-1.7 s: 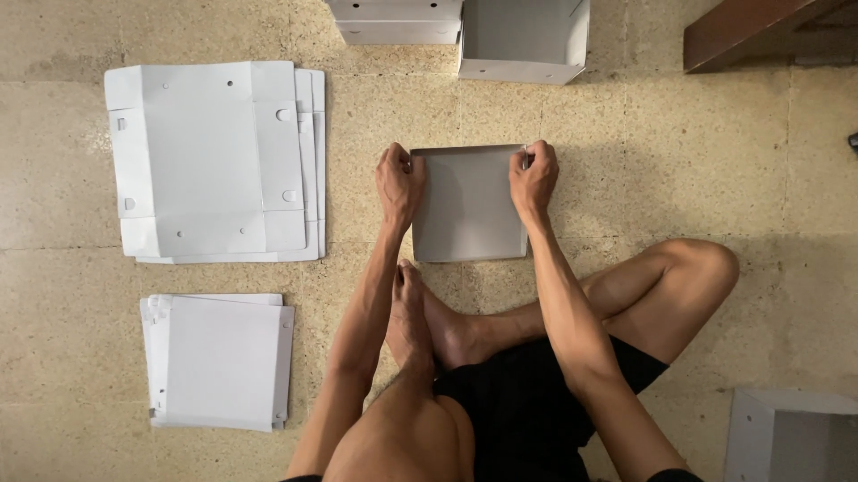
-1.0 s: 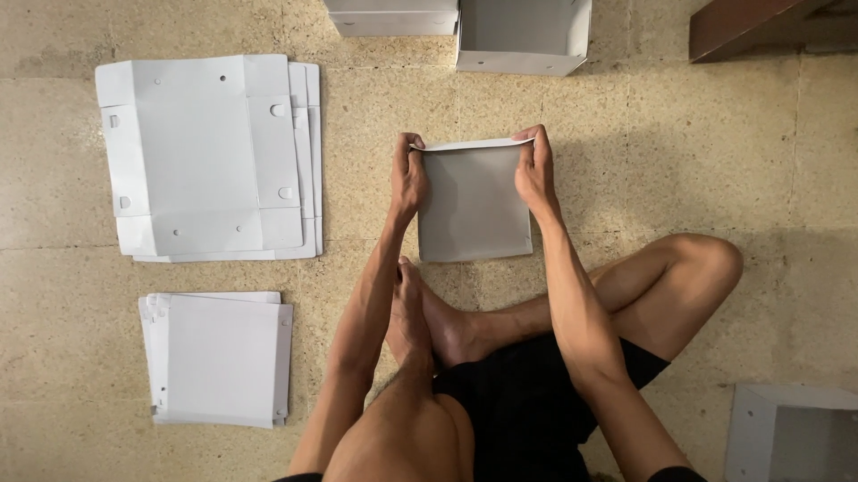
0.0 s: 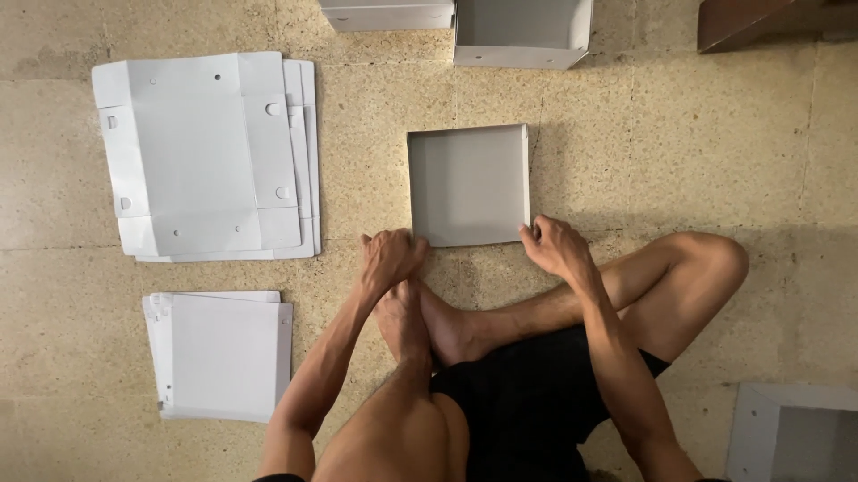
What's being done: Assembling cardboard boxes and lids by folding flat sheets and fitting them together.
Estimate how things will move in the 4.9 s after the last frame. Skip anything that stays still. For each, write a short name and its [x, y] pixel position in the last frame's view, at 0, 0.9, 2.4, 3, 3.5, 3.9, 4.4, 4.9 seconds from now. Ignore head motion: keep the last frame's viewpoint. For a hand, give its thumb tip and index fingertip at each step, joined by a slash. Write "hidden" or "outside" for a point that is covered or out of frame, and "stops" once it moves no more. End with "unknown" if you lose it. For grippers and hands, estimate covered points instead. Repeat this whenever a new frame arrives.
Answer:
shallow white cardboard lid: [468, 185] [468, 196] [466, 189] [466, 191] [466, 186] [483, 210] [490, 219] [558, 239]
left hand: [419, 248]/[405, 260] [417, 248]/[404, 258] [398, 190]/[378, 166] [431, 184]/[406, 154] [412, 197]/[402, 188] [433, 210]/[433, 208] [430, 232]/[433, 221] [478, 260]/[486, 233]
right hand: [523, 230]/[539, 244] [523, 247]/[528, 257] [531, 197]/[545, 189] [496, 194]/[522, 167] [513, 208]/[525, 189] [536, 211]/[538, 198] [600, 235]/[584, 230] [591, 249]/[558, 244]

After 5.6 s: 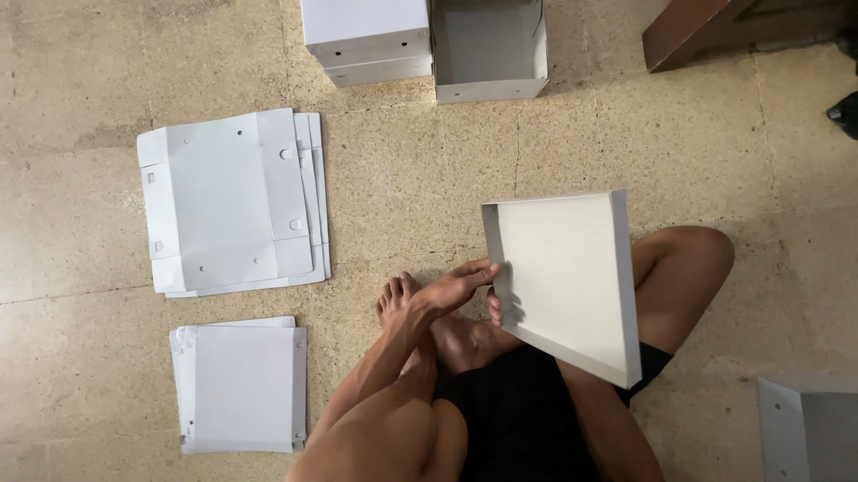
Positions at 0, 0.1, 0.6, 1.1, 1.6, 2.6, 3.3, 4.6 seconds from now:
shallow white cardboard lid: [563, 278] [565, 292] [563, 274] [529, 234] [602, 212] [585, 192] stops
deep white cardboard box base: [488, 46] [488, 46] [488, 46] [493, 50] [474, 132] [417, 184] [417, 190] [409, 175]
left hand: [499, 274]/[517, 270] [445, 306]/[414, 278] [501, 216]/[505, 212] [462, 93]/[465, 97] [438, 195]/[440, 200] [393, 248]/[387, 261] [388, 253]/[379, 262] [380, 178]/[378, 180]
right hand: [558, 264]/[524, 254] [562, 254]/[526, 242] [573, 265]/[518, 244] [583, 228]/[574, 222] [652, 187]/[656, 175] [491, 224]/[506, 234] [491, 240]/[506, 248] [469, 154]/[477, 164]

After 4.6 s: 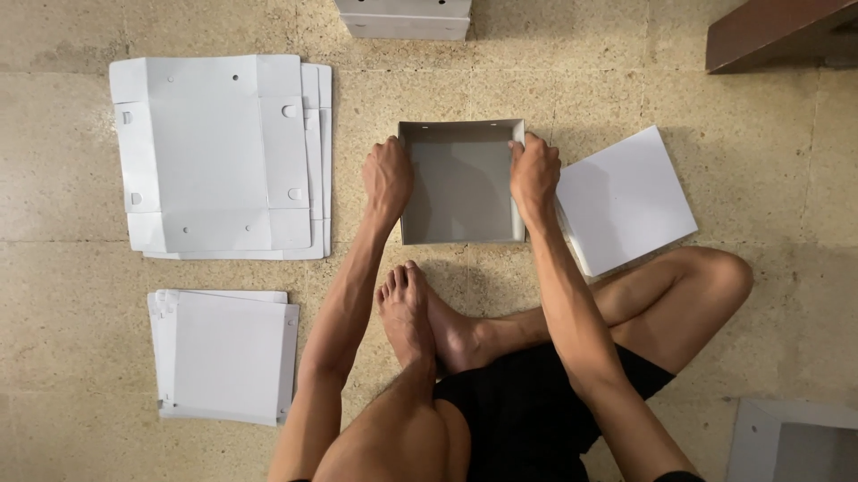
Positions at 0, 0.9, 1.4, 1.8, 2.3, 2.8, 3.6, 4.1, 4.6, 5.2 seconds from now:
shallow white cardboard lid: [625, 199] [625, 199] [625, 199] [624, 207] [635, 215] [525, 188] [467, 186] [461, 181] [459, 184] [459, 192]
deep white cardboard box base: [461, 182] [466, 182] [506, 215] [506, 215] [506, 215] [506, 215] [506, 215] [506, 215] [506, 215] hidden
left hand: [402, 156]/[398, 157] [396, 148]/[404, 159] [410, 144]/[389, 117] [590, 283]/[589, 259] [601, 261]/[584, 245] [478, 239]/[455, 210] [414, 214]/[403, 203] [405, 201]/[402, 203] [401, 211]/[399, 216] [419, 250]/[414, 254]
right hand: [510, 143]/[517, 155] [517, 142]/[512, 158] [571, 143]/[570, 145] [672, 203]/[694, 201] [696, 219]/[698, 220] [608, 215]/[588, 215] [534, 203]/[536, 197] [521, 195]/[532, 190] [517, 202]/[532, 185] [525, 210]/[537, 198]

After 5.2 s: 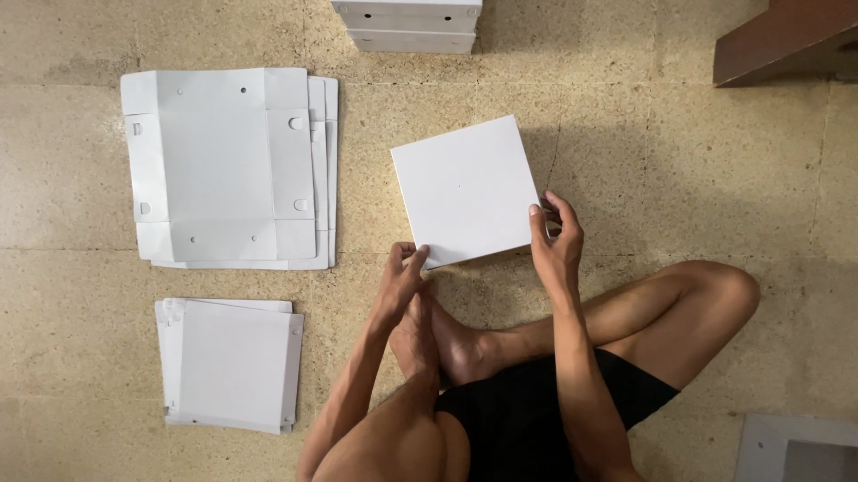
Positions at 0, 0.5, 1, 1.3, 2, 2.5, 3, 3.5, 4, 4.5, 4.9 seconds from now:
shallow white cardboard lid: [466, 190] [473, 190] [476, 188] [475, 188] [476, 187] [476, 189] [475, 188] [473, 188] [472, 188] [493, 213] [523, 235]
left hand: [426, 246]/[421, 251] [429, 254]/[423, 253] [437, 239]/[408, 216] [443, 238]/[418, 209] [443, 238]/[416, 208] [443, 239]/[418, 209] [443, 238]/[418, 208] [439, 237]/[416, 208] [434, 238]/[415, 209] [453, 244]/[423, 209] [495, 282]/[470, 221]
right hand: [531, 208]/[544, 196] [543, 222]/[544, 236] [541, 221]/[561, 208] [502, 212]/[494, 183] [488, 211]/[471, 191] [487, 211]/[470, 191] [488, 211]/[469, 191] [444, 227]/[431, 196] [510, 148]/[533, 117] [520, 230]/[554, 197] [486, 285]/[555, 234]

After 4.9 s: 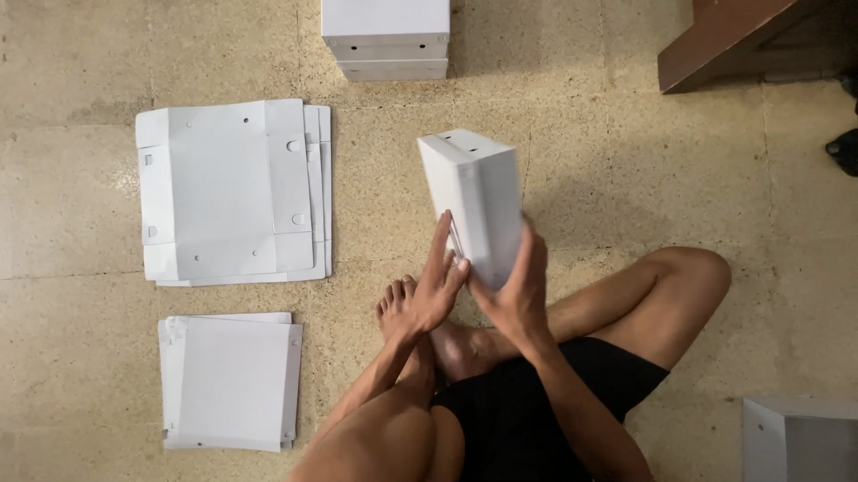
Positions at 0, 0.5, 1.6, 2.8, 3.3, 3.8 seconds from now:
shallow white cardboard lid: [488, 214] [462, 247] [520, 232] [522, 231] [536, 124] [517, 44]
deep white cardboard box base: [453, 187] [389, 252] [455, 254] [451, 232] [518, 186] [509, 104]
left hand: [468, 258]/[447, 215] [428, 293]/[408, 254] [400, 305]/[416, 277] [421, 251]/[436, 242] [477, 165]/[462, 163] [466, 89]/[459, 106]
right hand: [463, 265]/[516, 212] [469, 250]/[477, 204] [497, 305]/[450, 332] [570, 272]/[557, 277] [566, 164]/[568, 177] [550, 76]/[555, 94]

